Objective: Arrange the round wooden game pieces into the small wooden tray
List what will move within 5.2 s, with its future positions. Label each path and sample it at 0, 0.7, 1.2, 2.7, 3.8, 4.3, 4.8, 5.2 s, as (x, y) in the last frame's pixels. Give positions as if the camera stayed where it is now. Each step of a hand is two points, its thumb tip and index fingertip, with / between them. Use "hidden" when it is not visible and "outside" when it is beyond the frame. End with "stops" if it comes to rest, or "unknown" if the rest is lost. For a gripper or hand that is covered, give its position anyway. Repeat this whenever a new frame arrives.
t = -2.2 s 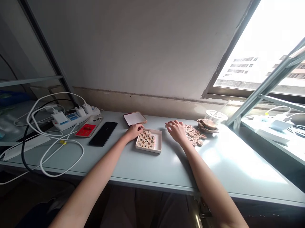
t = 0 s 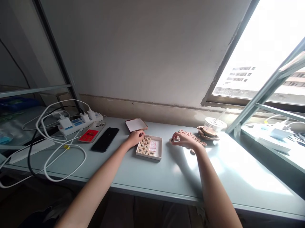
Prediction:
round wooden game piece: (151, 153) (149, 153) (183, 142) hidden hidden hidden hidden hidden
round wooden game piece: hidden hidden hidden hidden hidden (148, 146) (162, 138) hidden
right hand: (171, 141)/(173, 140) (152, 156)/(150, 152) (184, 146)/(181, 139) (151, 142)/(152, 137) (154, 142)/(155, 139) (155, 147)/(151, 143) (161, 142)/(162, 139) (156, 147)/(153, 142)

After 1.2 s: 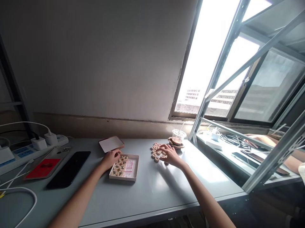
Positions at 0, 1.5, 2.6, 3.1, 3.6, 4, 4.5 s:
round wooden game piece: hidden hidden hidden (125, 165) (138, 154) hidden hidden
right hand: (159, 157)/(155, 151) (128, 160)/(129, 154) (131, 159)/(132, 156) (132, 165)/(128, 160) (138, 157)/(138, 155) (133, 164)/(130, 159) (140, 164)/(140, 160)

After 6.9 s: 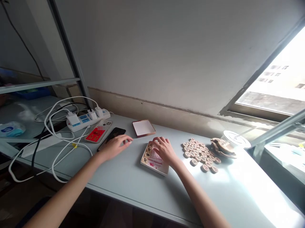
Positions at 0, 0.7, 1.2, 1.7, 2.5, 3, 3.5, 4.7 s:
round wooden game piece: (151, 144) (169, 140) (178, 144) stops
round wooden game piece: (149, 149) (149, 149) (149, 149) (148, 150) (169, 141) (183, 146) stops
round wooden game piece: (147, 155) (147, 155) (147, 155) (147, 155) (147, 155) (147, 155) (147, 158) (179, 150)
round wooden game piece: (144, 160) (144, 160) (144, 160) (144, 160) (144, 160) (144, 160) (144, 160) (139, 169)
left hand: (130, 142)/(132, 140) (153, 143)/(154, 143) (153, 142)/(154, 142) (137, 137)/(141, 134) (111, 139)/(113, 132) (113, 140)/(115, 135) (129, 140)/(131, 136) (133, 144)/(134, 142)
right hand: (155, 147)/(150, 142) (169, 141)/(170, 139) (156, 155)/(150, 149) (154, 153)/(148, 150) (169, 143)/(168, 141) (180, 147)/(178, 147) (148, 162)/(146, 158) (143, 171)/(138, 166)

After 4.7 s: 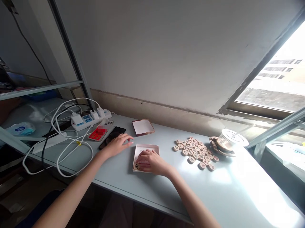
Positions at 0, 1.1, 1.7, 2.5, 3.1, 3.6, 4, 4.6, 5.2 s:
folded white paper with red print: (143, 161) (143, 161) (171, 180) (172, 180) (176, 176) (153, 154) (153, 158) (151, 160) (151, 160)
round wooden game piece: hidden hidden hidden hidden hidden hidden (176, 147) (177, 147) (149, 145)
left hand: (132, 143)/(133, 140) (142, 143)/(141, 140) (143, 148)/(143, 142) (112, 139)/(113, 130) (144, 147)/(146, 144) (152, 143)/(153, 139) (150, 153)/(154, 142) (148, 144)/(149, 140) (149, 142)/(149, 146)
right hand: (141, 168)/(136, 163) (164, 152)/(161, 147) (176, 168)/(176, 163) (184, 170)/(182, 165) (179, 171)/(181, 170) (158, 149)/(157, 145) (161, 154)/(155, 149) (177, 148)/(177, 146) (149, 149)/(149, 145)

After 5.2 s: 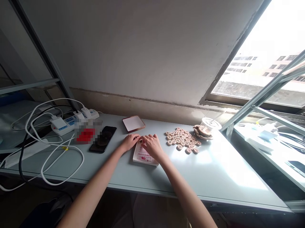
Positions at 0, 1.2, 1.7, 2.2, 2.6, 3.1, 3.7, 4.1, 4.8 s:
round wooden game piece: hidden (172, 142) (166, 143) (150, 142) stops
round wooden game piece: hidden hidden hidden hidden hidden hidden (168, 139) (156, 143) (156, 143)
left hand: (141, 137)/(141, 141) (144, 141)/(144, 139) (144, 143)/(144, 141) (144, 142)/(144, 140) stops
right hand: (142, 143)/(141, 140) (146, 142)/(146, 139) (168, 143)/(167, 140) (150, 145)/(150, 143) (152, 144)/(152, 143) (169, 138)/(168, 134) (169, 139)/(168, 138) (156, 144)/(156, 143) (157, 144)/(157, 144)

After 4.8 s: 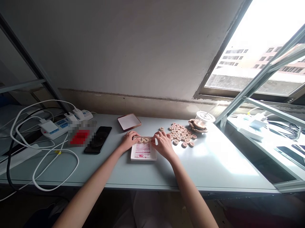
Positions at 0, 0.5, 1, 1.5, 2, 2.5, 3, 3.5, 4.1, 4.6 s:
round wooden game piece: hidden (169, 136) (168, 137) (138, 142) (135, 144) hidden hidden hidden hidden hidden
round wooden game piece: (161, 129) (161, 129) (161, 129) (161, 129) (162, 133) (142, 144) (141, 145) (141, 145) hidden hidden
round wooden game piece: hidden hidden hidden hidden hidden (170, 135) (168, 137) (166, 138) (147, 145) (147, 146)
round wooden game piece: hidden hidden hidden hidden hidden hidden hidden hidden (176, 142) (172, 148)
left hand: (139, 138)/(140, 138) (137, 137)/(137, 137) (137, 137)/(136, 138) (137, 137)/(138, 138) (138, 139)/(138, 137) (140, 140)/(141, 135) (141, 141)/(143, 137) (141, 142)/(142, 138) (142, 141)/(142, 138) (145, 142)/(144, 139)
right hand: (153, 140)/(154, 141) (172, 137)/(170, 136) (168, 138)/(167, 138) (142, 144)/(140, 143) (162, 132)/(160, 132) (142, 146)/(140, 147) (165, 136)/(163, 134) (166, 137)/(167, 138) (147, 145)/(148, 147) (173, 146)/(173, 144)

